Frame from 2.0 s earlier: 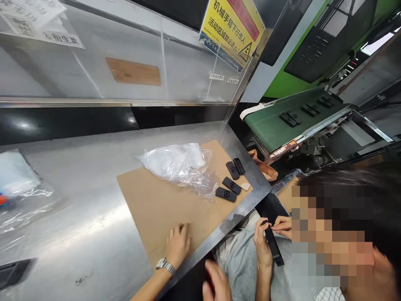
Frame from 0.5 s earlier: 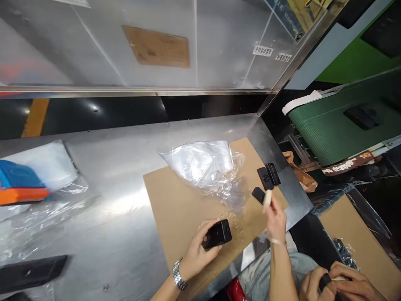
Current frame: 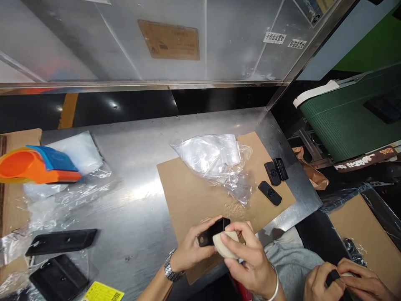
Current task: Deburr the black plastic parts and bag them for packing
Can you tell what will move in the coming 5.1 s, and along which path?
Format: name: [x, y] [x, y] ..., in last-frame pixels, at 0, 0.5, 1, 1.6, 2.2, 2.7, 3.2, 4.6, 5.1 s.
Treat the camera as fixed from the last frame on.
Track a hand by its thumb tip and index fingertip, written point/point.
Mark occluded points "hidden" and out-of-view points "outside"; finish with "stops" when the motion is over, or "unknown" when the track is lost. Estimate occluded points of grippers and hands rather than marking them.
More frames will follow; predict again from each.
black plastic shell: [214, 232] [211, 227] [209, 232] [217, 234] [231, 239] [255, 228] [259, 218] [260, 210] [260, 210]
black plastic shell: [270, 193] [270, 193] [270, 193] [270, 193] [270, 193] [270, 193] [270, 193] hidden [219, 248]
cream sponge pad: [226, 244] [210, 267] [217, 258] [222, 262] [232, 269] [247, 250] [272, 236] [251, 242] [242, 233]
left hand: [220, 249]/[223, 221] [218, 225]/[213, 208] [217, 225]/[221, 221] [213, 218]/[216, 209] [231, 220]/[230, 222] [256, 220]/[255, 223] [261, 212]/[254, 204] unknown
right hand: [233, 247]/[225, 227] [215, 276]/[202, 253] [216, 276]/[212, 255] [222, 280]/[218, 264] [236, 283]/[228, 258] [252, 264]/[257, 244] [279, 242]/[282, 233] [258, 258]/[258, 237] [242, 259]/[242, 236]

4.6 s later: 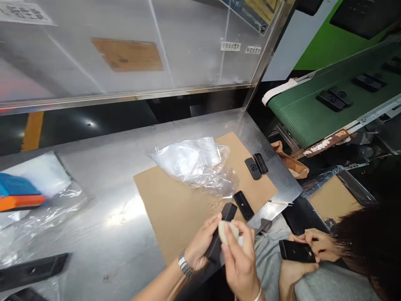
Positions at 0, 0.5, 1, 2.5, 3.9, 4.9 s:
black plastic shell: hidden [196, 243] [196, 244] [191, 235] [253, 194] [253, 194]
black plastic shell: [253, 168] [253, 168] [253, 168] [253, 168] [253, 168] [228, 205]
cream sponge pad: [227, 232] [211, 226] [200, 239] [182, 253] hidden [227, 219]
right hand: [230, 244]/[226, 224] [211, 246]/[206, 224] [209, 249]/[199, 225] [182, 274]/[173, 251] [293, 245]/[294, 231] [227, 231]/[221, 211]

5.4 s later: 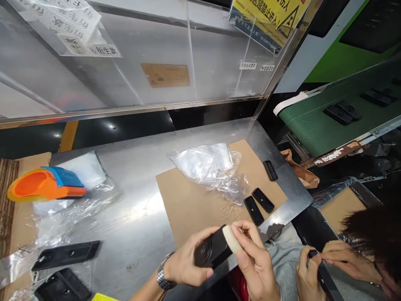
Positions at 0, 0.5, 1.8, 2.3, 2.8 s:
black plastic shell: [214, 248] [210, 244] hidden [250, 197] [269, 181]
cream sponge pad: [232, 239] [234, 231] [230, 236] [247, 266] hidden
left hand: [214, 270]/[226, 230] [206, 232]/[224, 232] unknown
right hand: [241, 254]/[232, 228] [238, 240]/[235, 220] [234, 249]/[236, 226] [270, 260]/[274, 243] [339, 266]/[326, 266]

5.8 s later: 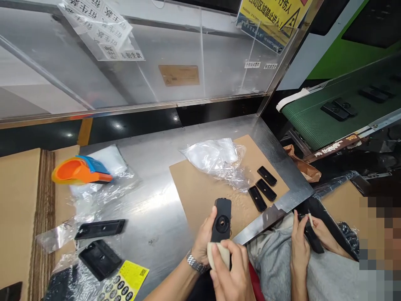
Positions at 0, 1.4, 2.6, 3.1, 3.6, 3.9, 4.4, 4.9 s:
black plastic shell: [221, 224] [275, 164] hidden [271, 169] stops
black plastic shell: [334, 112] [334, 112] [335, 114] [306, 137] [278, 186] [248, 241] [244, 300] [232, 263]
cream sponge pad: hidden hidden hidden hidden [262, 244] [251, 262] [253, 264] [250, 254]
left hand: [216, 208]/[229, 219] [281, 172]/[284, 174] [335, 117]/[336, 110] [313, 131]/[307, 138] unknown

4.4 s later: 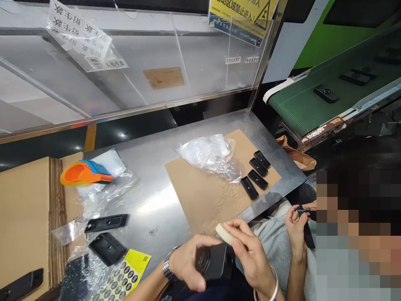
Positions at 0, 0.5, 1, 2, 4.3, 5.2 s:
black plastic shell: [213, 261] [210, 237] [202, 257] [205, 224] [261, 190] [247, 144]
cream sponge pad: [225, 234] [225, 228] [227, 227] [209, 246] hidden hidden
left hand: [207, 280]/[227, 256] [217, 227]/[222, 223] [208, 230]/[217, 243] [207, 217]/[214, 216] [276, 199]/[277, 199] [254, 147]/[252, 143]
right hand: [234, 243]/[222, 228] [230, 241]/[229, 219] [227, 240]/[219, 219] [211, 262]/[205, 242] [277, 213]/[271, 207] [270, 212]/[265, 196]

